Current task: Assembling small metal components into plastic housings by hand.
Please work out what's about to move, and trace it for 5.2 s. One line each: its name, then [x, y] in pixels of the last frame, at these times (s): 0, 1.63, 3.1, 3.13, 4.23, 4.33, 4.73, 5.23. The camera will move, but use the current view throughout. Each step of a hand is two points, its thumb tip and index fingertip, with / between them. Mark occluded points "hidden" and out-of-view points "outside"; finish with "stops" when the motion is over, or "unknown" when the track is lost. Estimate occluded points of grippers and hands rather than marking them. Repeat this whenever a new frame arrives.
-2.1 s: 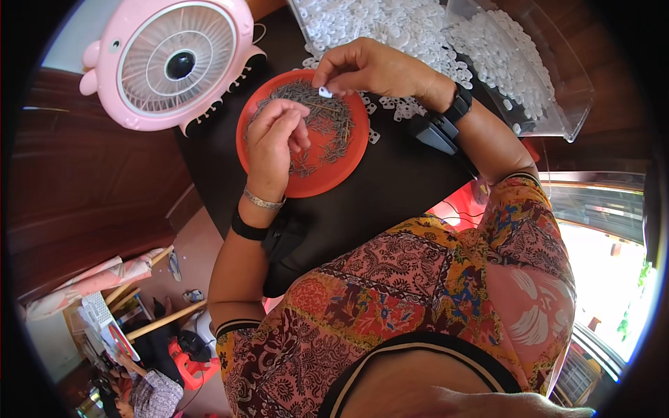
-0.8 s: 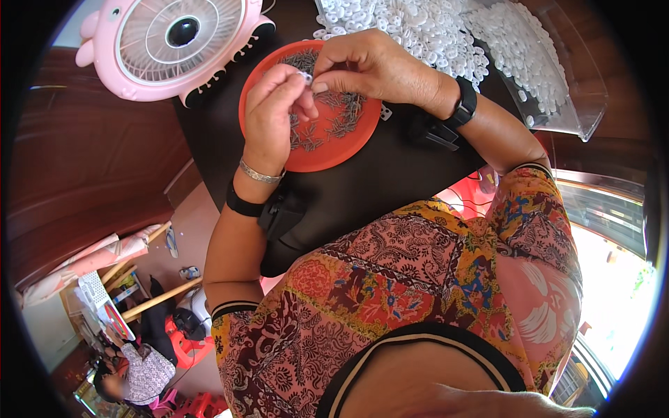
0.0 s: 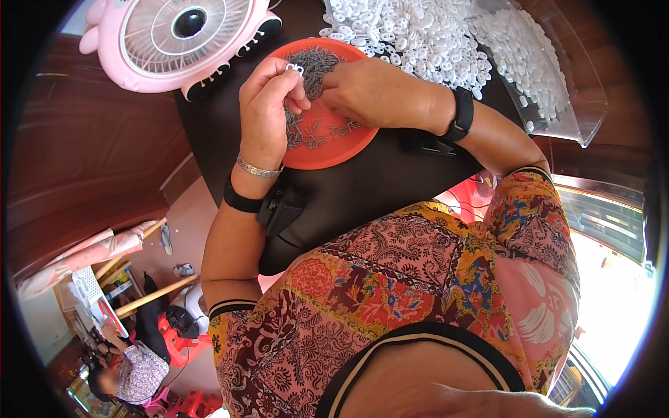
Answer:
white plastic plate with holes: [295, 69] hidden [313, 76] [315, 77] [308, 75] [319, 81] [322, 82] [318, 79]
right hand: [342, 110]/[336, 103] [342, 106]/[337, 97] [328, 57]/[327, 67] [327, 57]/[329, 68] [328, 76]/[332, 79] [329, 73]/[336, 78] [327, 81]/[338, 91] [336, 69]/[333, 67]

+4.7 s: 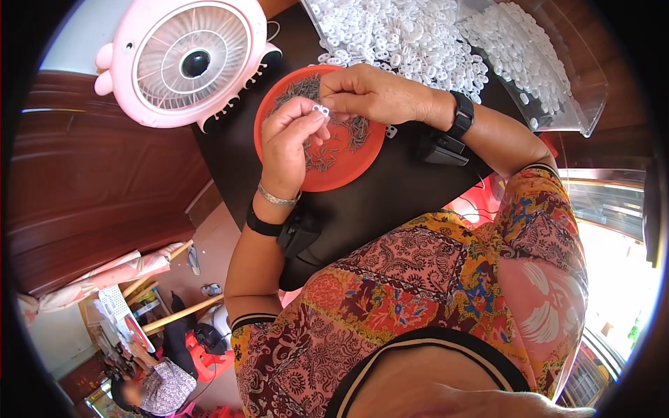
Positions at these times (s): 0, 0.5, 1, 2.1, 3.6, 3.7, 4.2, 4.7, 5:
white plastic plate with holes: [321, 110] [316, 107] [320, 110] [327, 113] [306, 106] stops
white oval plastic housing: hidden hidden hidden hidden hidden hidden [339, 64] [327, 96] [325, 88]
left hand: [318, 113]/[326, 120] [315, 110]/[316, 120] [320, 113]/[321, 120] [328, 119]/[326, 127] [305, 109]/[306, 116] [305, 108]/[307, 116] [309, 109]/[317, 117] [309, 109]/[322, 111] [305, 109]/[314, 116]
right hand: [325, 108]/[337, 116] [332, 96]/[329, 94] [333, 103]/[336, 102] [336, 110]/[343, 105] [388, 77]/[384, 70] [386, 79]/[381, 72] [348, 74]/[340, 69] [332, 96]/[332, 94] [331, 84]/[325, 81]

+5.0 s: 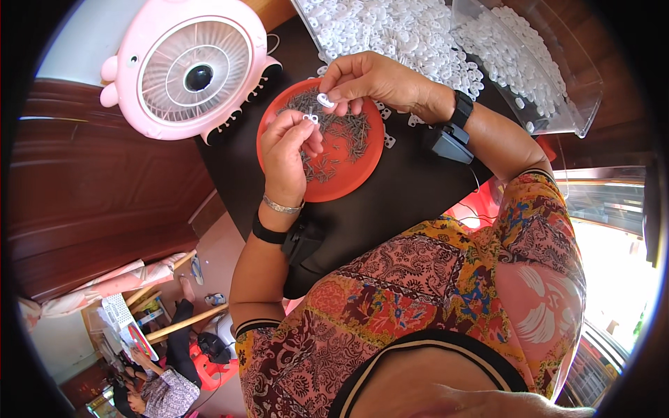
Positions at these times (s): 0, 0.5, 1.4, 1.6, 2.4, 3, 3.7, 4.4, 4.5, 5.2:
white oval plastic housing: [325, 100] [325, 108] [321, 115] [322, 115] [317, 115] [320, 120] [319, 119] [317, 119] [321, 116] hidden
left hand: [306, 121]/[314, 128] [316, 124]/[321, 133] [316, 123]/[321, 131] [318, 124]/[322, 132] [314, 123]/[321, 132] [308, 119]/[324, 128] [312, 123]/[326, 137] [305, 119]/[316, 130] [309, 117]/[319, 129] [299, 120]/[309, 129]
right hand: [330, 96]/[324, 94] [329, 104]/[324, 102] [329, 115]/[321, 111] [328, 114]/[324, 112] [328, 132]/[315, 115] [328, 136]/[314, 116] [329, 136]/[323, 126] [328, 139]/[314, 117] [329, 134]/[317, 113] outside

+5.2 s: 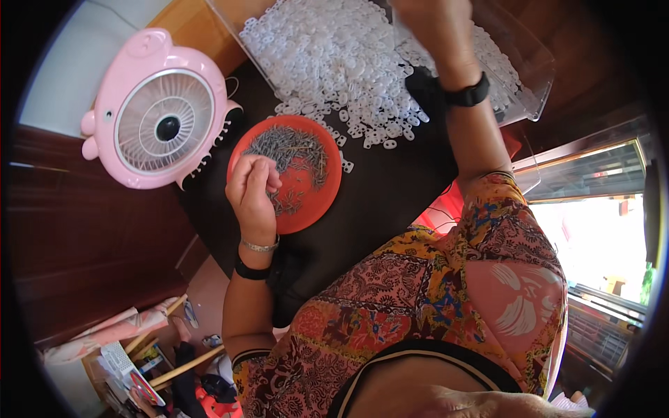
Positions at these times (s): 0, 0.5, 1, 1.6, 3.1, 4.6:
white plastic plate with holes: hidden hidden hidden [302, 119] [283, 163] [259, 153]
left hand: [261, 161]/[271, 168] [259, 160]/[271, 166] [263, 158]/[274, 166] [272, 158]/[281, 160] [274, 157]/[291, 168] [256, 156]/[263, 160]
right hand: outside [325, 97]/[322, 95] [328, 97]/[332, 95] [309, 116]/[314, 114] [292, 162]/[286, 154] [301, 169]/[298, 165]

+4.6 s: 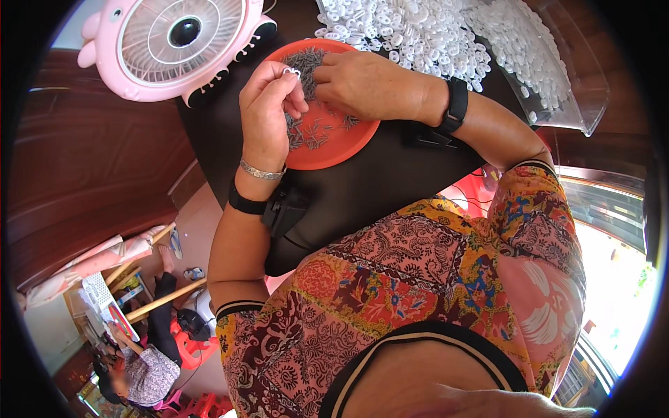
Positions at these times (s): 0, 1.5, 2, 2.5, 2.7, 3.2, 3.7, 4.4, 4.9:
white plastic plate with holes: [293, 72] [313, 81] [315, 82] [317, 85] [317, 83] [314, 79] [299, 79] stops
left hand: [289, 74]/[296, 81] [312, 84]/[314, 94] [316, 85]/[317, 94] [317, 87]/[320, 98] [316, 86]/[320, 98] [311, 83]/[314, 92] [299, 80]/[301, 92] stops
right hand: [335, 102]/[332, 97] [317, 65]/[322, 74] [318, 67]/[320, 76] [315, 75]/[325, 84] [315, 76]/[325, 83] [322, 65]/[323, 70] [355, 35]/[338, 25] [371, 47]/[363, 44] [368, 43]/[368, 39]

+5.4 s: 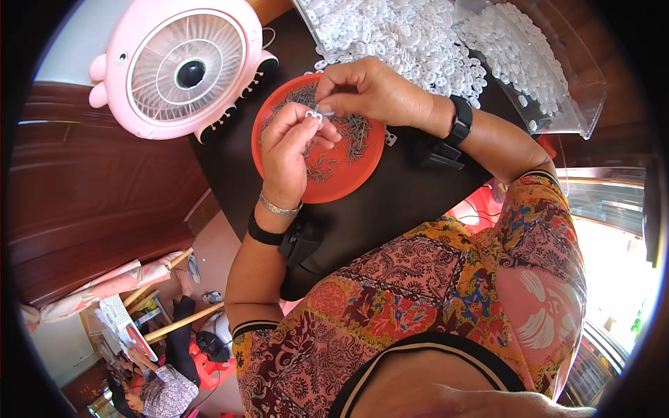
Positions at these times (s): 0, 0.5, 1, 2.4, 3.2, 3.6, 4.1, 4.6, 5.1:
white oval plastic housing: [326, 113] [319, 115] [319, 98] [313, 112] [320, 118] [320, 120] hidden hidden hidden
left hand: [309, 116]/[319, 124] [306, 117]/[319, 123] [304, 118]/[311, 129] [312, 121]/[316, 131] [309, 117]/[325, 123] [304, 120]/[325, 129] [306, 121]/[326, 138] [299, 118]/[318, 132] [295, 114]/[313, 126]
right hand: [325, 107]/[324, 105] [326, 120]/[316, 114] [324, 95]/[315, 92] [323, 120]/[313, 112] [328, 136]/[312, 113] [327, 141]/[314, 122] [325, 131]/[322, 124] outside [365, 68]/[357, 63]

